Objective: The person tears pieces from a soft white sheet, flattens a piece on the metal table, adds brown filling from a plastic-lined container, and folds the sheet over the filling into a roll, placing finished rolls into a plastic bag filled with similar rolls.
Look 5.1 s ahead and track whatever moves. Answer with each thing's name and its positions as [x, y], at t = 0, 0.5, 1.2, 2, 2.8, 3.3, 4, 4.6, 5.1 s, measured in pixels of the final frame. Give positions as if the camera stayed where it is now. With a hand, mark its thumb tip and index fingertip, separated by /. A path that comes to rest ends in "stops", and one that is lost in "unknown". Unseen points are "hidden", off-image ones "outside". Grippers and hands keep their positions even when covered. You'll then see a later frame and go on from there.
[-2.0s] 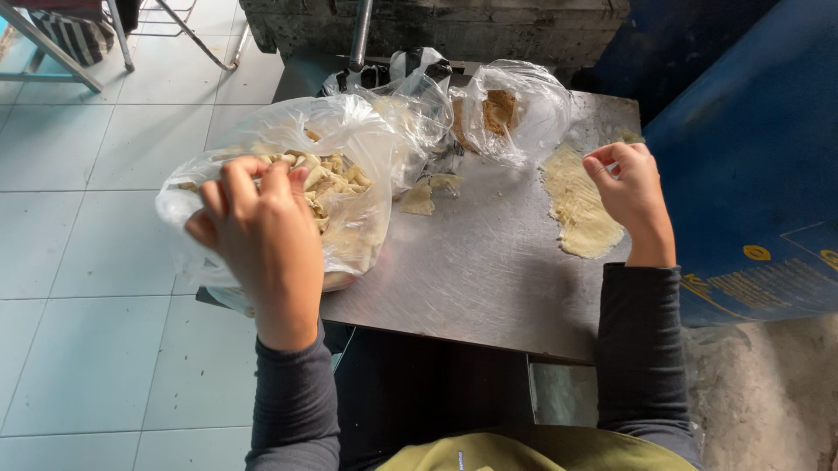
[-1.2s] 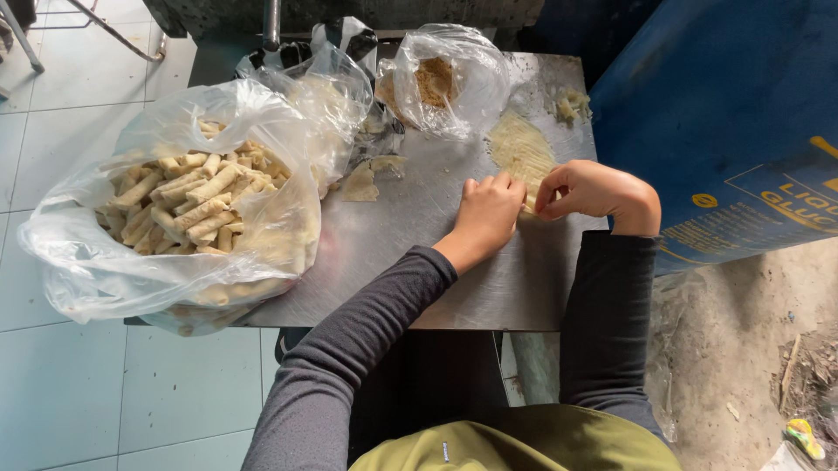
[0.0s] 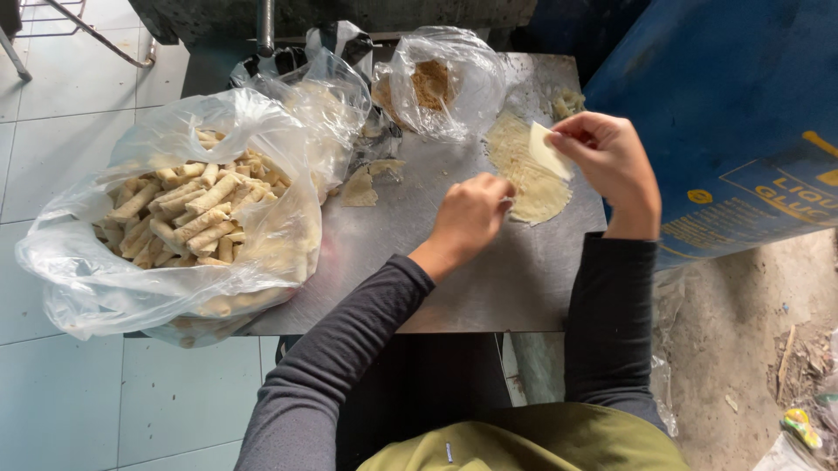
small clear plastic spoon: hidden hidden [454, 93] [482, 133] [483, 197] [458, 85] [445, 96] stops
pale pastry wrapper piece: [549, 150] [466, 191] [469, 191] [464, 191] [456, 193] [463, 190] [464, 187] [459, 193] [456, 189]
left hand: [506, 202]/[505, 193] [444, 190]/[435, 181] [447, 188]/[439, 180] [437, 188]/[435, 176] [432, 184]/[429, 172] [445, 184]/[444, 172] [455, 190]/[448, 183] [455, 201]/[451, 192] [452, 207]/[445, 198]
right hand: [549, 138]/[549, 134] [468, 125]/[475, 124] [465, 84]/[462, 80] [505, 144]/[501, 140] [522, 213]/[506, 202] [471, 103]/[477, 98] [482, 193]/[489, 189] [468, 199]/[470, 185] [465, 201]/[458, 191]

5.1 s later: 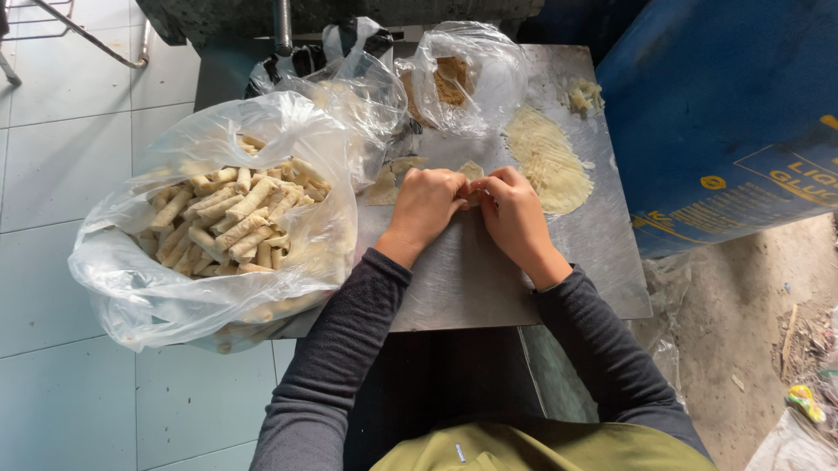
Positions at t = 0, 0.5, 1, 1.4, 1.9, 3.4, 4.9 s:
pale pastry wrapper piece: hidden hidden hidden hidden hidden [554, 189] [569, 114]
left hand: [468, 202]/[460, 193] [470, 179]/[465, 174] [467, 189]/[461, 181] [461, 174]/[450, 168] [462, 168]/[450, 170] [323, 187]/[310, 196] [510, 184]/[521, 175]
right hand: [482, 195]/[474, 185] [473, 179]/[474, 176] [465, 184]/[469, 176] [461, 176]/[471, 167] [467, 164]/[476, 158] [562, 178]/[566, 178] [568, 116]/[572, 114]

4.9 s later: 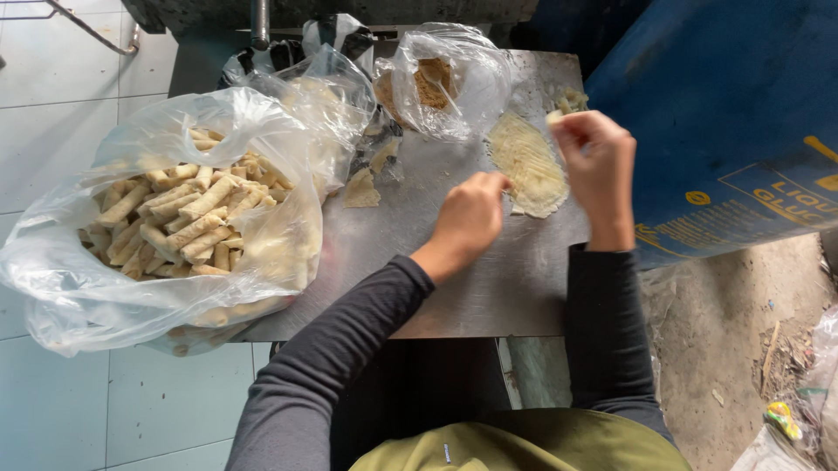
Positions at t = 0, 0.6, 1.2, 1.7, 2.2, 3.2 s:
small clear plastic spoon: [445, 94] [450, 98] [448, 84] [455, 85] [455, 93] [482, 197]
pale pastry wrapper piece: [555, 123] [467, 192] [468, 192] [471, 192] [470, 192] [464, 192]
left hand: [494, 191]/[505, 182] [447, 185]/[440, 180] [448, 190]/[439, 190] [451, 186]/[439, 188] [441, 183]/[440, 176] [434, 182]/[430, 171]
right hand: [554, 125]/[558, 123] [448, 100]/[464, 92] [456, 79]/[457, 75] [468, 80]/[468, 80] [461, 87]/[459, 81] [522, 214]/[511, 204]

